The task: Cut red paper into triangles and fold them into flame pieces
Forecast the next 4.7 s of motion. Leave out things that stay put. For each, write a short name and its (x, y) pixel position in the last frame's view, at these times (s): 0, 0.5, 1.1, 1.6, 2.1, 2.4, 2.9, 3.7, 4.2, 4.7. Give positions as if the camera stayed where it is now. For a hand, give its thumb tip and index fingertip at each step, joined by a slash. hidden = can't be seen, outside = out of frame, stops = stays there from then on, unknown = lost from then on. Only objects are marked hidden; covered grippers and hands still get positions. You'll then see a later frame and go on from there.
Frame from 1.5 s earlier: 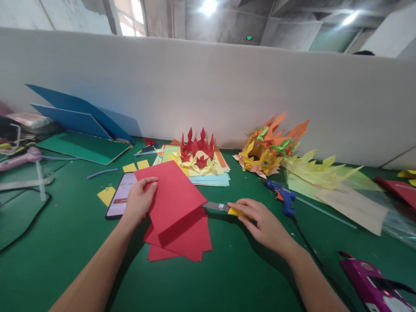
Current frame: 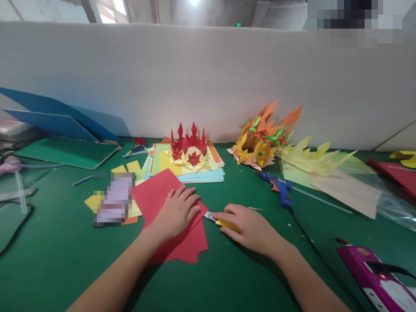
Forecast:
yellow utility knife: (223, 223) (221, 228) (221, 228) (221, 227) (223, 221) (220, 217) (212, 208) (215, 211) (208, 210) (201, 202)
folded red paper sheet: (167, 203) (163, 208) (164, 208) (164, 209) (164, 208) (164, 208) (164, 209) (176, 225) stops
left hand: (198, 205)/(199, 199) (193, 201)/(191, 199) (195, 203)/(187, 191) (199, 207)/(180, 187) (199, 206)/(181, 187) (200, 206)/(181, 187) (200, 207)/(181, 187) (182, 197)/(182, 193) (185, 198)/(181, 186) (185, 199)/(179, 184)
right hand: (222, 226)/(211, 216) (221, 233)/(210, 222) (220, 232)/(210, 222) (221, 231)/(211, 221) (225, 224)/(215, 216) (221, 221)/(212, 213) (211, 212)/(203, 204) (215, 214)/(205, 207) (210, 214)/(203, 206) (203, 206)/(197, 198)

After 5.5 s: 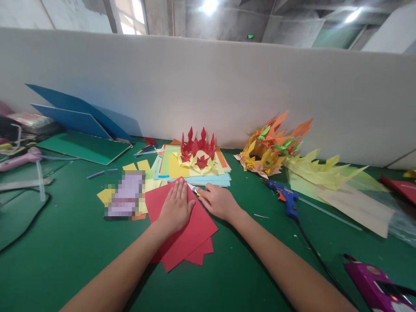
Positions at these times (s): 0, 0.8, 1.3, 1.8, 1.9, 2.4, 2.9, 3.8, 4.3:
yellow utility knife: (198, 193) (207, 189) (229, 203) stops
folded red paper sheet: (182, 224) (181, 225) (183, 217) (188, 201) (186, 188) (189, 189) (192, 194) (188, 212) (191, 213)
red paper half sheet: hidden hidden hidden (227, 210) (228, 194) (233, 161) (241, 158) (220, 163) (220, 165)
left hand: (192, 199)/(186, 184) (185, 194)/(177, 178) (175, 177)/(175, 180) (166, 172)/(167, 174) (163, 170)/(164, 172) (160, 170)/(161, 171) (164, 172)/(164, 172) (169, 180)/(167, 181) (173, 182)/(171, 184)
right hand: (200, 197)/(196, 190) (209, 193)/(207, 185) (206, 195)/(198, 191) (225, 193)/(221, 190) (234, 179)/(231, 177) (253, 173)/(246, 164) (254, 172)/(248, 157) (235, 169)/(229, 159) (223, 176)/(215, 164)

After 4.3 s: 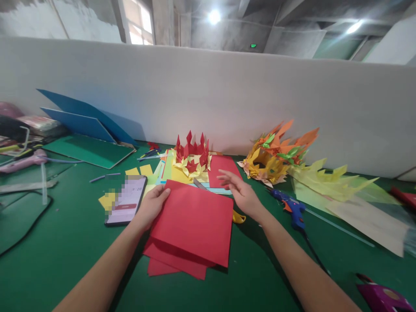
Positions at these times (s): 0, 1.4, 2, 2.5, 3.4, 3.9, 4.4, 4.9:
folded red paper sheet: (194, 221) (194, 211) (198, 219) (198, 219) (200, 212) stops
left hand: (176, 189)/(174, 190) (190, 198)/(179, 193) (189, 195)/(186, 198) (189, 197)/(186, 195) (192, 201)/(182, 203) (191, 203)/(192, 204) (192, 206)/(192, 204) (191, 207)/(192, 205)
right hand: (227, 183)/(218, 170) (203, 200)/(200, 192) (197, 211)/(195, 199) (198, 213)/(195, 199) (202, 205)/(200, 196) (202, 221)/(204, 201) stops

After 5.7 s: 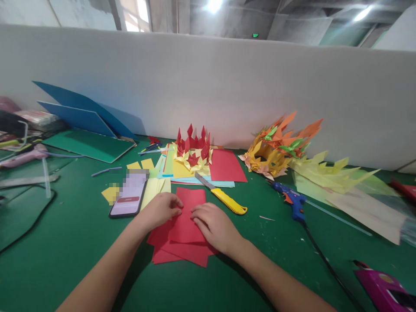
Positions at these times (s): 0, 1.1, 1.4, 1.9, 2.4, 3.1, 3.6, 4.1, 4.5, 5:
yellow utility knife: (223, 196) (223, 196) (223, 196) (219, 195) (227, 194) (230, 211) (225, 213) (231, 221) (230, 221) (229, 226)
folded red paper sheet: (188, 217) (190, 217) (192, 219) (190, 208) (181, 193) (177, 183) (182, 195) (188, 213) (190, 217) (187, 217)
left hand: (179, 210)/(181, 211) (179, 210)/(181, 211) (180, 212)/(182, 212) (177, 203)/(179, 201) (169, 192)/(170, 182) (166, 184)/(165, 175) (177, 193)/(173, 184) (177, 214)/(173, 217) (198, 210)/(205, 203) (206, 211)/(202, 208)
right hand: (195, 218)/(188, 223) (205, 245)/(198, 207) (205, 251)/(198, 207) (216, 204)/(213, 195) (232, 202)/(224, 188) (241, 219)/(225, 207) (235, 220)/(221, 207) (245, 227)/(225, 215) (236, 224)/(222, 216) (231, 229)/(218, 220)

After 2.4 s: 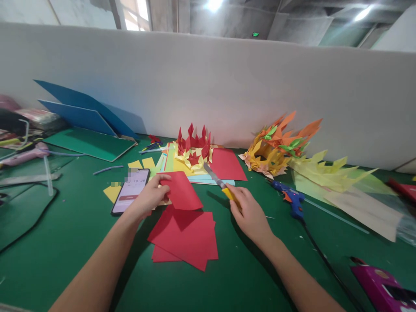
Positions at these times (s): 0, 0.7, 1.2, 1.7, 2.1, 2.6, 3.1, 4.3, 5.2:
yellow utility knife: (228, 192) (231, 209) (225, 211) (232, 218) (231, 219) (230, 223) (231, 222) (222, 208) (203, 189)
folded red paper sheet: (182, 191) (178, 182) (183, 193) (190, 211) (191, 214) (188, 214) stops
left hand: (171, 190)/(172, 180) (168, 182)/(166, 174) (178, 191)/(174, 183) (178, 212)/(174, 215) (199, 208)/(205, 201) (206, 209)/(202, 206) (209, 214)/(203, 196) (209, 215)/(199, 191) (209, 214)/(201, 191)
right hand: (232, 200)/(224, 186) (241, 216)/(226, 205) (235, 217)/(222, 205) (245, 224)/(226, 213) (236, 222)/(222, 214) (231, 226)/(218, 217) (230, 227)/(220, 216) (222, 212)/(214, 204) (205, 195)/(200, 189)

